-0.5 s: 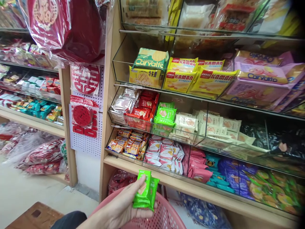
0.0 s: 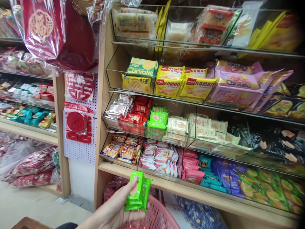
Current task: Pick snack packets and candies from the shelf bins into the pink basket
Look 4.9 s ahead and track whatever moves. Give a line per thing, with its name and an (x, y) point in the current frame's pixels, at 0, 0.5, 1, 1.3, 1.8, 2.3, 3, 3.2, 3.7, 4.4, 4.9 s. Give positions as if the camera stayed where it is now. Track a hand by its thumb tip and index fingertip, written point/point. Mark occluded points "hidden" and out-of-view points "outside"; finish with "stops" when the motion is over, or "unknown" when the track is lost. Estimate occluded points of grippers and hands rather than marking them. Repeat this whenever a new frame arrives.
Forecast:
stack of green snack packets: (138, 193) (137, 191) (124, 187) (118, 186) (120, 187) (121, 190) (131, 203) (133, 215) (142, 221) (151, 217) (154, 226)
green snack packet: hidden hidden hidden hidden (161, 108) (168, 107) (158, 170) (144, 204) (143, 218) (151, 213) (154, 222)
left hand: (138, 177)/(149, 187) (139, 175)/(147, 191) (127, 174)/(134, 187) (121, 173)/(128, 185) (122, 174)/(128, 186) (125, 176)/(132, 190) (130, 183)/(142, 195) (132, 186)/(148, 200) (144, 201)/(153, 210) (152, 199)/(162, 209) (157, 207)/(167, 222)

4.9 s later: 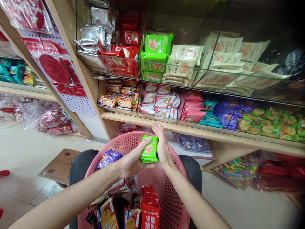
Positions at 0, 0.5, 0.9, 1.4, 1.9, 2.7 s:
stack of green snack packets: (150, 149) (151, 149) (156, 156) (156, 159) (159, 169) (164, 177)
left hand: (152, 139)/(160, 147) (156, 142)/(158, 145) (164, 149)/(164, 153) (164, 149)/(163, 155) unknown
right hand: (162, 128)/(158, 120) (154, 151)/(155, 139) (150, 163)/(150, 146) (155, 161)/(156, 148) (159, 172)/(157, 155) (194, 182)/(199, 169)

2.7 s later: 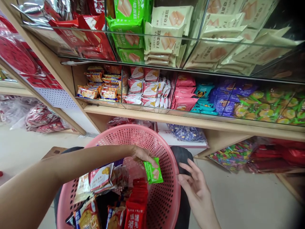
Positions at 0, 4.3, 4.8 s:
left hand: (157, 171)/(157, 166) (118, 3)/(114, 7) (116, 16)/outside
right hand: (182, 176)/(188, 161) (170, 71)/(166, 64) outside

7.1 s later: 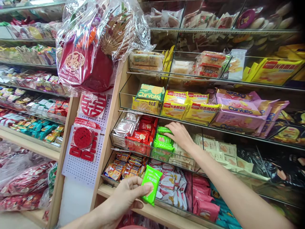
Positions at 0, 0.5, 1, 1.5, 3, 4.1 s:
green snack packet: (151, 184) (146, 190) outside hidden hidden hidden
green snack packets: (165, 132) (175, 137) (153, 225) outside outside outside
left hand: (153, 184)/(147, 191) (148, 189)/(145, 194) (140, 215)/(150, 227) outside outside outside
right hand: (165, 133)/(164, 128) (176, 144)/(178, 133) (154, 217)/(152, 206) outside outside outside

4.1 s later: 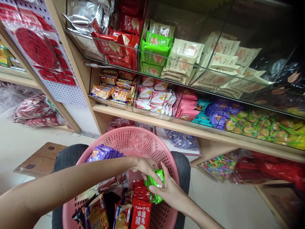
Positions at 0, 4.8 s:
green snack packet: (158, 41) (159, 27)
left hand: (165, 188)/(158, 177) (163, 25)/(161, 21)

